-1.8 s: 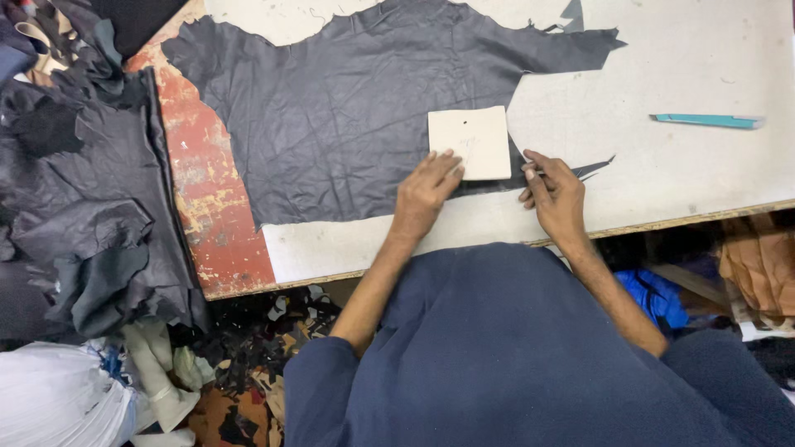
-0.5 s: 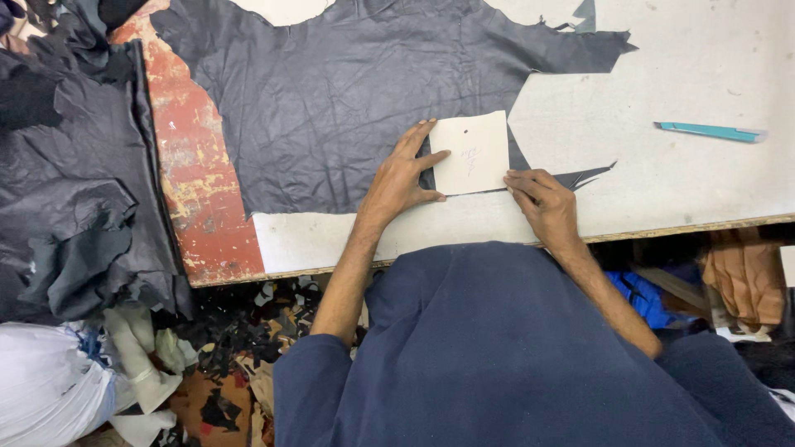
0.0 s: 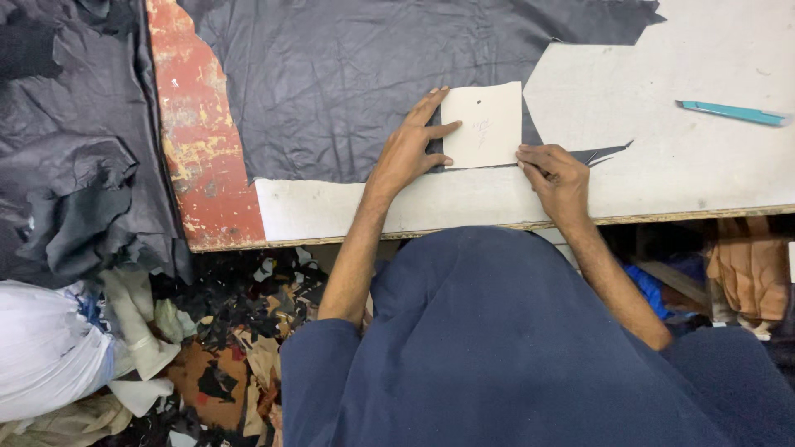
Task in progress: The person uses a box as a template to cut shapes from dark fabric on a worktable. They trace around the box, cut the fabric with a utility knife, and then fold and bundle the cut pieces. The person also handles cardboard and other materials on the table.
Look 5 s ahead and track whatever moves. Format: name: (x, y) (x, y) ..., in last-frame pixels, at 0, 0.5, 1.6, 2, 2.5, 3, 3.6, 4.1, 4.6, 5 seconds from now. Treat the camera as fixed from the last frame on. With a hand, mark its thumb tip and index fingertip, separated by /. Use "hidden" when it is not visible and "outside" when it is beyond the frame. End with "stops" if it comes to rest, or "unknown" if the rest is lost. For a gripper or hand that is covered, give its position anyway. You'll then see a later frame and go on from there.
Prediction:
square cardboard template: (482, 125) (478, 122) (471, 110) (472, 114) (469, 110) (471, 108) (476, 110) (489, 123) (489, 128) (495, 123)
teal utility knife: (733, 113) (733, 113) (733, 113) (733, 113) (733, 113) (719, 112) (542, 120) (533, 112) (530, 216) (584, 196)
left hand: (447, 168)/(461, 127) (455, 169)/(463, 90) (471, 153)/(495, 98) (472, 160)/(493, 106) (472, 156)/(492, 102) (470, 144)/(496, 98) (479, 149)/(504, 100) (498, 130)/(524, 96) stops
right hand: (521, 162)/(520, 154) (519, 158)/(516, 150) (509, 212)/(500, 196) (525, 218)/(517, 199) (691, 124)/(686, 103) (708, 114)/(707, 109) (529, 121)/(537, 93) (532, 115)/(535, 92) (526, 221)/(534, 198) (583, 214)/(571, 195)

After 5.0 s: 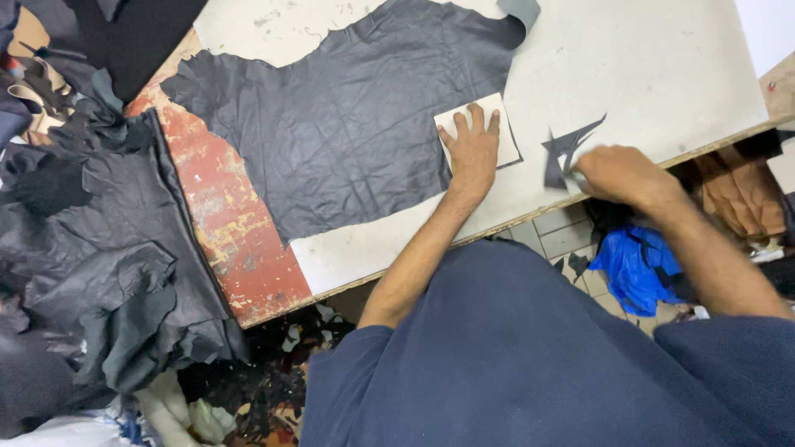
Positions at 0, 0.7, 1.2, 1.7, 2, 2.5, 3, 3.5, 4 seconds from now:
square cardboard template: (477, 135) (480, 137) (478, 138) (485, 135) (493, 138) (492, 138) (482, 139) (467, 133) (435, 68)
teal utility knife: (580, 171) (468, 98) (597, 69) (454, 137) (455, 136) (493, 176) (507, 167) (616, 125) (497, 141)
forked dark leather scrap: (565, 149) (581, 141) stops
left hand: (484, 141)/(494, 110) (488, 151)/(492, 122) (483, 157)/(496, 121) (453, 112)/(488, 109) (480, 116)/(492, 116) (478, 136)/(489, 115) (466, 161)/(485, 116) (448, 131)/(468, 90) (442, 106)/(442, 72)
right hand: (581, 189)/(564, 177) (467, 106)/(451, 102) (585, 75)/(569, 69) (451, 139)/(452, 124) (459, 144)/(458, 133) (501, 186)/(490, 179) (508, 180)/(489, 175) (600, 126)/(591, 123) (487, 148)/(498, 143)

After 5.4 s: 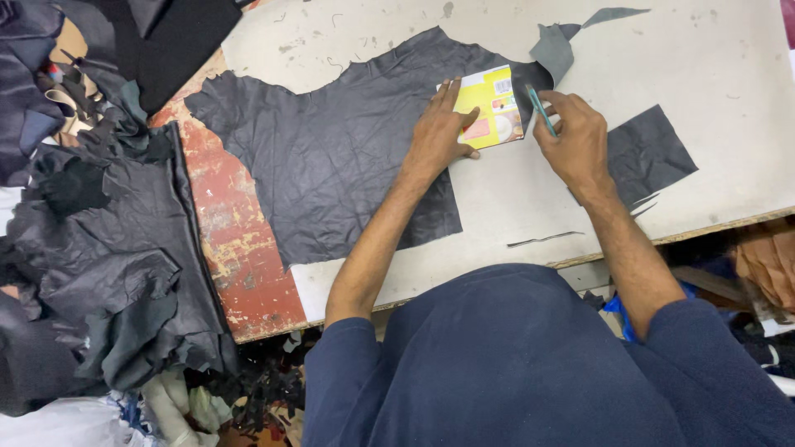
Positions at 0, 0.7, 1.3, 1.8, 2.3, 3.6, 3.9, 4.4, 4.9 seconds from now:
teal utility knife: (542, 112) (526, 87) (543, 178) (563, 98) (525, 151) (478, 72) (476, 79) (628, 46) (463, 107)
left hand: (471, 161)/(477, 115) (497, 143)/(512, 81) (496, 120)/(510, 78) (477, 155)/(480, 99) (470, 158)/(469, 104) (493, 130)/(498, 94) (493, 135)/(493, 104) (491, 107)/(497, 93) (462, 90)/(486, 78)
right hand: (539, 116)/(541, 91) (521, 90)/(519, 71) (539, 185)/(537, 165) (570, 111)/(569, 94) (519, 156)/(523, 136) (477, 74)/(470, 67) (474, 89)/(462, 78) (628, 59)/(614, 49) (458, 110)/(459, 92)

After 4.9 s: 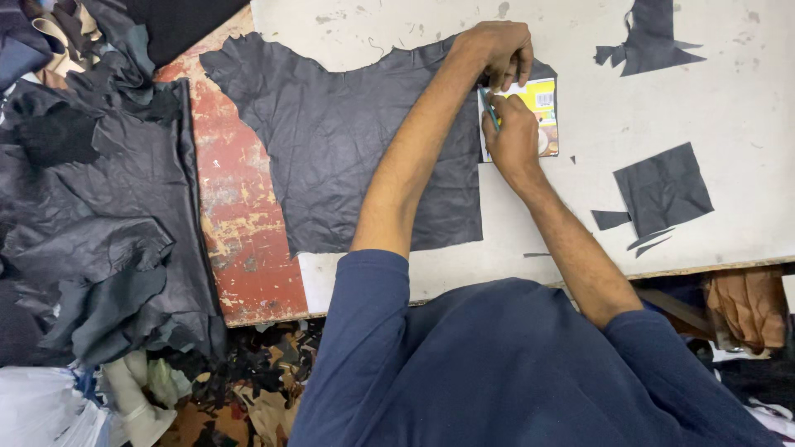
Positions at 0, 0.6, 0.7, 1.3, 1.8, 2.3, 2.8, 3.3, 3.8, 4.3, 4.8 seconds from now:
square cardboard template: (518, 119) (519, 120) (517, 117) (528, 110) (437, 192) (435, 186) (437, 181) (438, 180) (449, 183) (465, 199) (459, 203)
teal utility knife: (492, 112) (502, 227) (516, 209) (571, 109) (555, 107) (618, 102) (598, 248) (525, 280) (506, 259) (461, 236) (529, 234)
dark leather square: hidden hidden hidden (516, 136) (508, 110) (581, 107) (624, 148) stops
left hand: (491, 94)/(518, 85) (528, 84)/(541, 80) (517, 86)/(537, 56) (503, 102)/(513, 76) (429, 187)/(427, 155) (423, 222)/(426, 173) (424, 217)/(425, 170) (424, 215)/(426, 169) (427, 204)/(438, 171) (442, 221)/(450, 186) (439, 226)/(449, 194)
right hand: (487, 114)/(490, 95) (498, 229)/(497, 208) (518, 220)/(518, 206) (554, 114)/(565, 121) (539, 115)/(559, 110) (607, 110)/(613, 114) (589, 248)/(606, 237) (519, 283)/(526, 270) (511, 268)/(501, 253) (457, 243)/(445, 236) (510, 248)/(492, 233)

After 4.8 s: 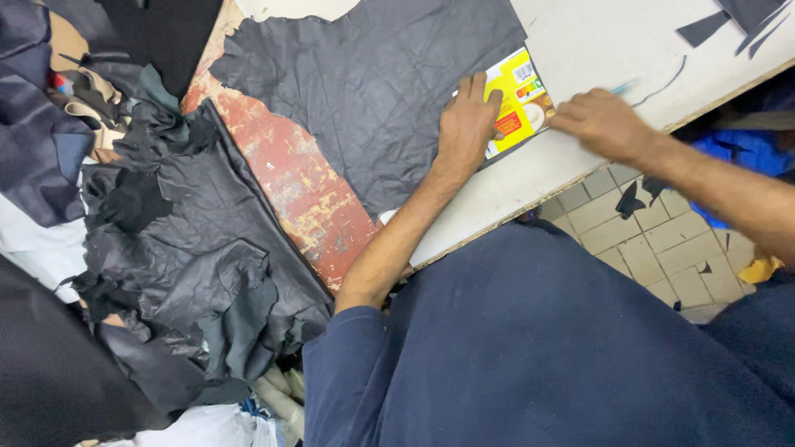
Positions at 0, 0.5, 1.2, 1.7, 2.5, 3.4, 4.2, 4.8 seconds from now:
square cardboard template: (507, 104) (506, 92) (503, 100) (507, 90) (511, 94) (486, 75) (425, 21) (453, 24)
teal utility knife: (596, 102) (487, 47) (555, 23) (479, 112) (518, 186) (558, 87) (523, 94) outside
dark leather square: hidden hidden hidden hidden hidden (496, 116) (487, 108) outside
left hand: (495, 138)/(493, 99) (510, 110)/(500, 82) (499, 119)/(498, 90) (468, 75)/(499, 57) (503, 54)/(507, 47) (469, 67)/(469, 33) (443, 83)/(406, 16) (452, 84)/(437, 28)
right hand: (579, 127)/(553, 121) (498, 50)/(489, 43) (537, 46)/(518, 38) (473, 118)/(474, 104) (522, 195)/(518, 180) (547, 91)/(554, 82) (519, 96)/(521, 68) outside

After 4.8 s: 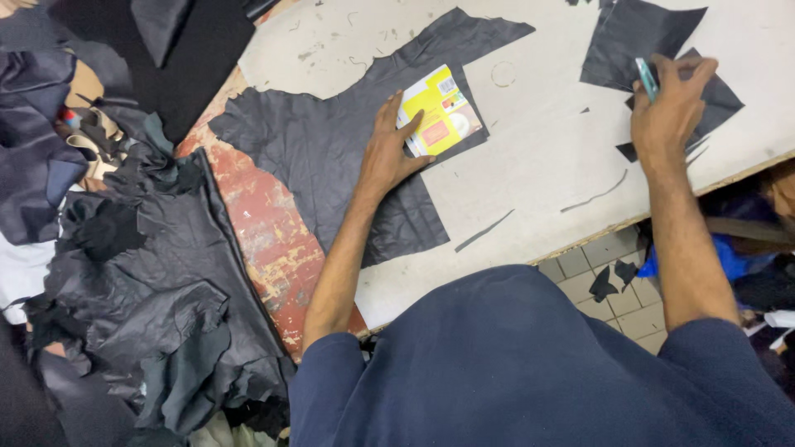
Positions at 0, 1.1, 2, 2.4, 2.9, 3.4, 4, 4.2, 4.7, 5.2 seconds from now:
teal utility knife: (647, 79) (498, 182) (491, 180) (492, 181) (489, 180) (491, 176) (490, 175) (507, 164) (478, 88) (481, 102)
dark leather square: (655, 34) (638, 42) stops
left hand: (431, 162)/(422, 114) (429, 167)/(425, 117) (427, 162)/(422, 117) (425, 164)/(421, 118) (424, 163)/(420, 118) (426, 160)/(422, 113) (423, 157)/(421, 112) (422, 158)/(420, 112) (433, 128)/(451, 95) (441, 122)/(456, 82)
right hand: (639, 94)/(648, 73) (502, 179)/(492, 160) (498, 179)/(489, 159) (497, 178)/(488, 159) (494, 178)/(488, 158) (499, 175)/(489, 156) (496, 179)/(486, 156) (503, 173)/(502, 153) (474, 88)/(470, 66) (489, 113)/(482, 98)

